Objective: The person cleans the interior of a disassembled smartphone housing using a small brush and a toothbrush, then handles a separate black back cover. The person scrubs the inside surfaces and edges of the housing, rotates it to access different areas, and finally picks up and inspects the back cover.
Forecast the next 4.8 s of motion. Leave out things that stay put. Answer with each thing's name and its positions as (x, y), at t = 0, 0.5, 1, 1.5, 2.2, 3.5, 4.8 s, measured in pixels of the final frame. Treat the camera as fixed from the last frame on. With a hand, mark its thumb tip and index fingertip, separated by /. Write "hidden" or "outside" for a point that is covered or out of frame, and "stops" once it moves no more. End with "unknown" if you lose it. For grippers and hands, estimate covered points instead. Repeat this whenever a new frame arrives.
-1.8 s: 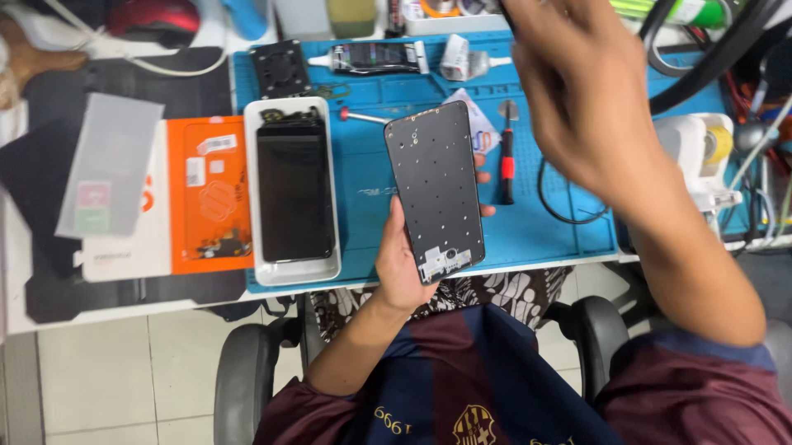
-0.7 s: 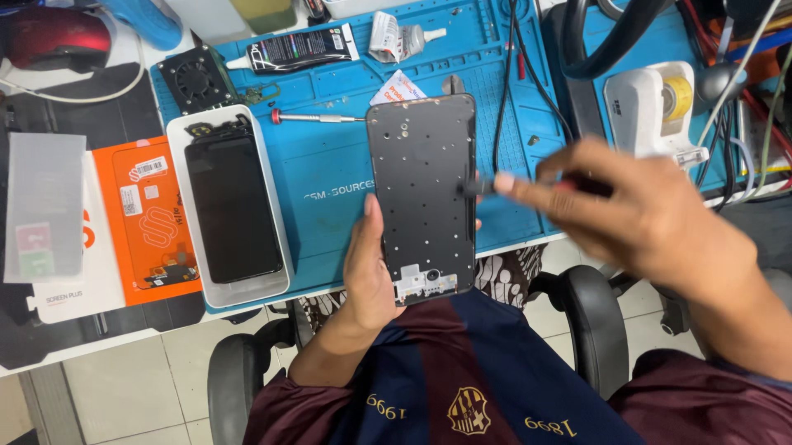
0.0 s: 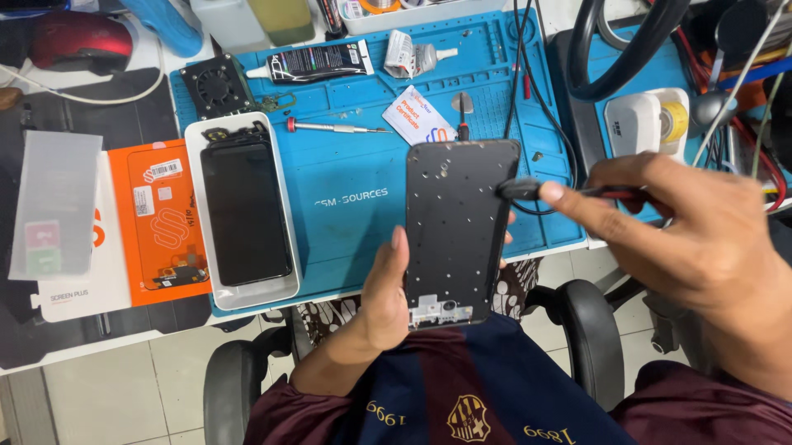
black smartphone housing: (455, 231) (484, 262) (479, 258) (464, 251) (462, 252) (445, 239) (438, 172)
black and red toothbrush: (594, 193) (577, 190) (558, 184) (560, 180) (554, 184) (588, 168) (471, 253)
left hand: (391, 224)/(484, 215) (427, 251)/(520, 247) (426, 240)/(516, 249) (409, 234)/(502, 239) (413, 239)/(478, 201) (396, 226)/(461, 186) (340, 193)/(456, 153)
right hand: (596, 207)/(542, 188) (567, 205)/(526, 181) (585, 195)/(520, 179) (579, 191)/(517, 175) (546, 187)/(517, 173) (578, 174)/(550, 156) (471, 275)/(446, 230)

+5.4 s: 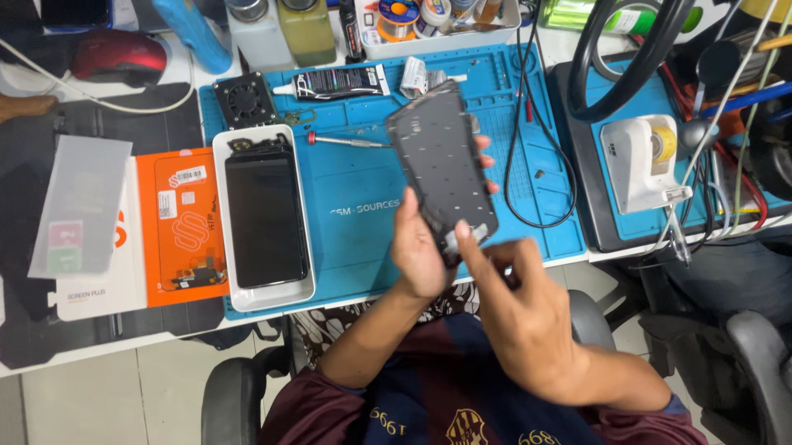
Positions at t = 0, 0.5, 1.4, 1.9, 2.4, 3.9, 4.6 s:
black smartphone housing: (443, 171) (400, 158) (372, 170) (373, 170) (393, 172) (421, 206) (437, 225)
black and red toothbrush: (488, 262) (475, 280) (504, 250) (515, 241) (522, 220) (524, 229) (545, 230)
left hand: (404, 182)/(462, 138) (367, 179)/(419, 130) (317, 198)/(373, 138) (319, 205)/(367, 139) (343, 192)/(404, 135) (366, 195)/(441, 184) (385, 205)/(462, 201)
right hand: (493, 275)/(459, 221) (481, 292)/(444, 257) (495, 252)/(484, 240) (503, 250)/(497, 236) (507, 226)/(497, 209) (528, 240)/(494, 220) (548, 244)/(511, 231)

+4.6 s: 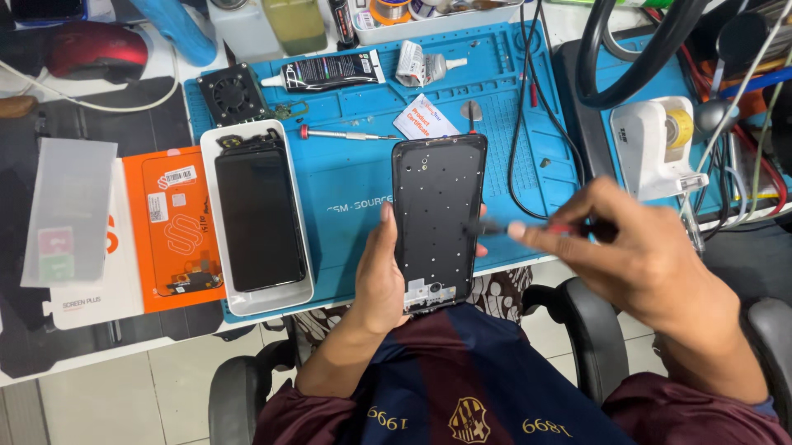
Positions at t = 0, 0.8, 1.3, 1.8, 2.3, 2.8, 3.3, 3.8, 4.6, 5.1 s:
black smartphone housing: (437, 222) (465, 239) (475, 248) (485, 234) (486, 206) (456, 172) (452, 193) (366, 159) (396, 173) (422, 198)
black and red toothbrush: (551, 229) (577, 168) (524, 197) (551, 195) (527, 169) (486, 211) (491, 179) (472, 280) (528, 231) (537, 217)
left hand: (382, 202)/(463, 196) (414, 215)/(489, 222) (428, 221)/(498, 232) (438, 209)/(506, 207) (440, 194)/(492, 167) (402, 183)/(472, 155) (406, 189)/(456, 153) (308, 169)/(372, 122) (339, 176)/(428, 155) (365, 187)/(447, 171)
right hand: (553, 242)/(515, 230) (566, 168)/(529, 157) (548, 205)/(490, 202) (550, 188)/(523, 172) (536, 185)/(519, 154) (490, 224)/(463, 195) (491, 195)/(475, 171) (486, 298)/(449, 267) (540, 241)/(501, 224) (542, 219)/(508, 212)

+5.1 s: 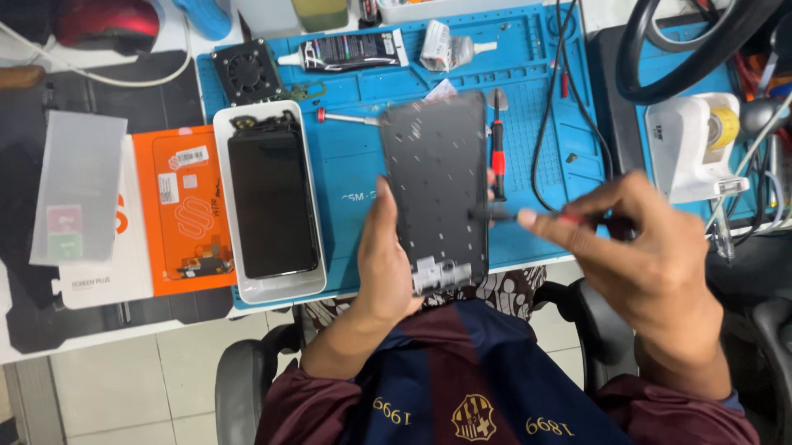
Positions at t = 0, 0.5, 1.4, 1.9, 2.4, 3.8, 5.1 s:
black smartphone housing: (437, 193) (443, 205) (480, 241) (487, 234) (483, 230) (361, 155) (446, 210)
black and red toothbrush: (557, 218) (564, 250) (589, 160) (574, 166) (572, 161) (496, 268) (576, 124)
left hand: (378, 179)/(464, 165) (382, 188)/(463, 175) (429, 214)/(500, 208) (437, 206)/(507, 203) (430, 207)/(500, 194) (292, 185)/(359, 120) (380, 195)/(474, 172)
right hand: (561, 220)/(527, 211) (567, 260)/(525, 257) (571, 177)/(564, 162) (557, 172)/(546, 152) (554, 168)/(542, 152) (483, 283)/(467, 262) (575, 127)/(543, 116)

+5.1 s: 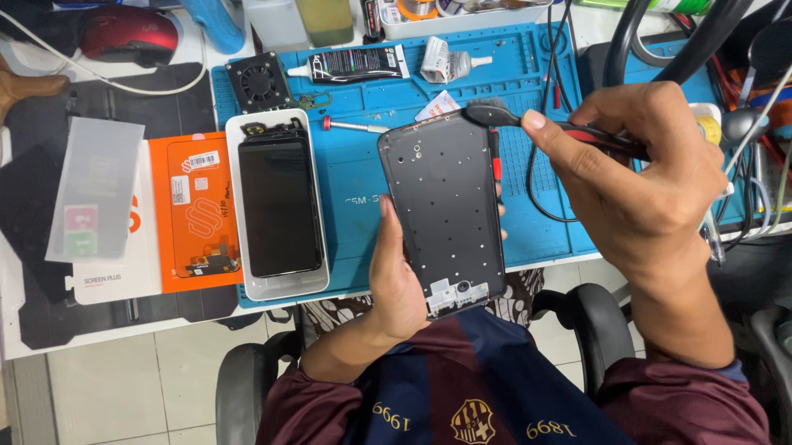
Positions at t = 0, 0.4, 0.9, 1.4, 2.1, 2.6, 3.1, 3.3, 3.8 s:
black smartphone housing: (444, 213) (429, 196) (420, 187) (453, 215) (429, 198) (444, 208) (465, 212) (462, 211) (444, 188)
black and red toothbrush: (563, 129) (554, 222) (536, 258) (540, 145) (554, 249) (559, 202) (586, 137) (588, 131) (558, 245)
left hand: (382, 198)/(471, 177) (368, 180)/(444, 157) (357, 187)/(435, 159) (394, 199)/(476, 185) (372, 190)/(455, 172) (387, 181)/(473, 175) (408, 184)/(489, 175) (404, 182)/(488, 174) (384, 167)/(470, 159)
right hand: (563, 133)/(532, 121) (553, 225)/(520, 210) (524, 273)/(511, 248) (549, 163)/(519, 138) (549, 266)/(527, 242) (553, 217)/(525, 198) (592, 153)/(576, 135) (595, 149)/(577, 129) (578, 256)/(536, 247)

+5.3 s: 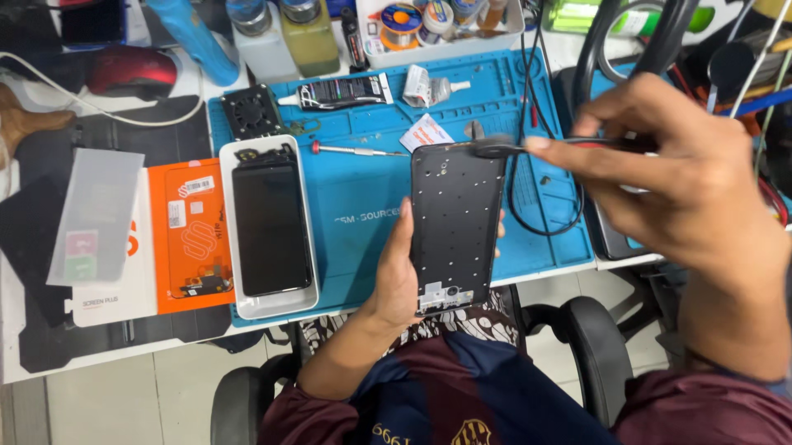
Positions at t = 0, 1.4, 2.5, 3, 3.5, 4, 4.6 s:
black smartphone housing: (454, 229) (399, 178) (362, 162) (383, 175) (434, 213) (473, 230) (444, 213)
black and red toothbrush: (569, 145) (444, 258) (501, 265) (528, 238) (545, 163) (557, 164) (567, 155)
left hand: (401, 199)/(483, 201) (342, 171)/(416, 143) (293, 182)/(355, 123) (316, 177)/(403, 145) (369, 191)/(460, 178) (418, 196)/(499, 202) (389, 184)/(471, 182)
right hand: (573, 153)/(535, 139) (476, 290)/(418, 246) (503, 278)/(475, 246) (521, 245)/(500, 223) (556, 167)/(523, 154) (544, 170)/(521, 157) (554, 164)/(544, 147)

